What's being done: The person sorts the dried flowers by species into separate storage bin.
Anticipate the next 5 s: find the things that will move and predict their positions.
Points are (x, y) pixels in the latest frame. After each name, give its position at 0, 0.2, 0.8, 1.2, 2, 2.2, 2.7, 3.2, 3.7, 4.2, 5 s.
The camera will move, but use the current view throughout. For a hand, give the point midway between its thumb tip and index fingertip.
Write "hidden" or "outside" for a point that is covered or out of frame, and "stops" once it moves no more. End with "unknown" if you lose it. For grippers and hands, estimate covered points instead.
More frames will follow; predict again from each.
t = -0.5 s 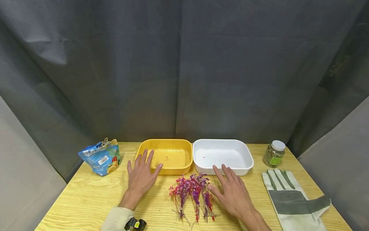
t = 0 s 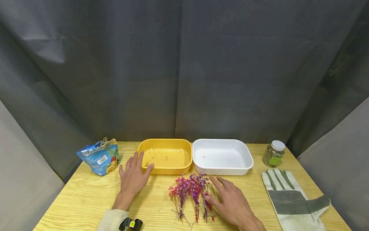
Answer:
purple dried flower sprig: (204, 192) (204, 192) (204, 192) (204, 192) (205, 191) (207, 190) (206, 191) (208, 186) (212, 182) (215, 185) (212, 186)
left hand: (155, 156) (153, 157) (148, 158) stops
right hand: (213, 184) (212, 187) (210, 192) (209, 200) (214, 200) (215, 199) (212, 200) (215, 194) (218, 189) (219, 191) (213, 195)

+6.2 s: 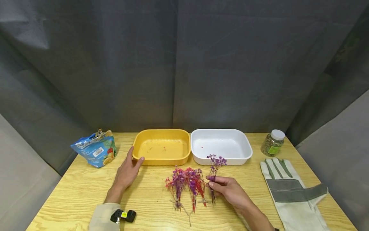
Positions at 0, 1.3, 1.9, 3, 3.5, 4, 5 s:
purple dried flower sprig: (214, 172) (212, 169) (198, 150) (179, 138) (174, 144) (175, 147) (175, 147)
right hand: (212, 179) (213, 174) (203, 157) (185, 141) (184, 141) (188, 139) (196, 157)

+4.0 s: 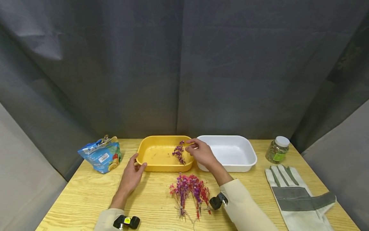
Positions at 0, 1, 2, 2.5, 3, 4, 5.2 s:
small purple dried flower sprig: (197, 192) (197, 192) (197, 192) (197, 192) (197, 192) (206, 186) (202, 175)
right hand: (192, 145) (200, 162) (205, 180) (205, 191) (203, 196) (209, 184) (206, 174)

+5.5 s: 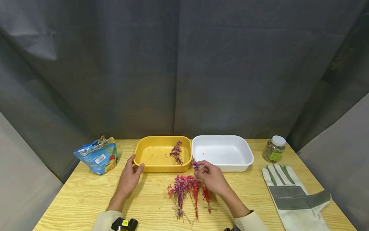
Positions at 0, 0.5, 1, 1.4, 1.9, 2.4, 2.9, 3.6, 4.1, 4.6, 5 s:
small purple dried flower sprig: (196, 167) (190, 157) (186, 152) (185, 148) (180, 155) stops
purple dried flower sprig: (180, 189) (180, 189) (180, 189) (180, 189) (180, 189) (180, 189) (180, 189) (180, 189) (180, 189) (183, 185) (186, 182)
right hand: (200, 167) (195, 156) (192, 152) (191, 148) (191, 147) (193, 156) (194, 176) (187, 196) (185, 195) (189, 191) (194, 187)

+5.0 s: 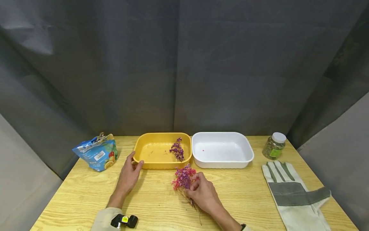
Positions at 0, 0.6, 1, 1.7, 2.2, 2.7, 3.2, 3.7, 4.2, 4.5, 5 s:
purple dried flower sprig: (186, 179) (186, 182) (186, 185) (190, 179) (193, 173) (191, 157) (186, 146) (183, 139) (180, 147) stops
right hand: (194, 184) (193, 191) (193, 191) (194, 185) (197, 175) (196, 161) (193, 149) (189, 142) (188, 143) (192, 148) (195, 158)

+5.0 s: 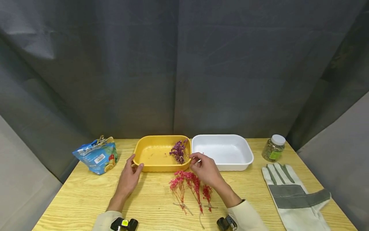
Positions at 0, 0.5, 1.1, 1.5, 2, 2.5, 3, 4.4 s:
left hand: (145, 157) (145, 157) (148, 151) (170, 159) (183, 168) (183, 182) (183, 193) (184, 189)
right hand: (195, 160) (200, 169) (215, 167) (230, 160) (245, 157) (250, 158) stops

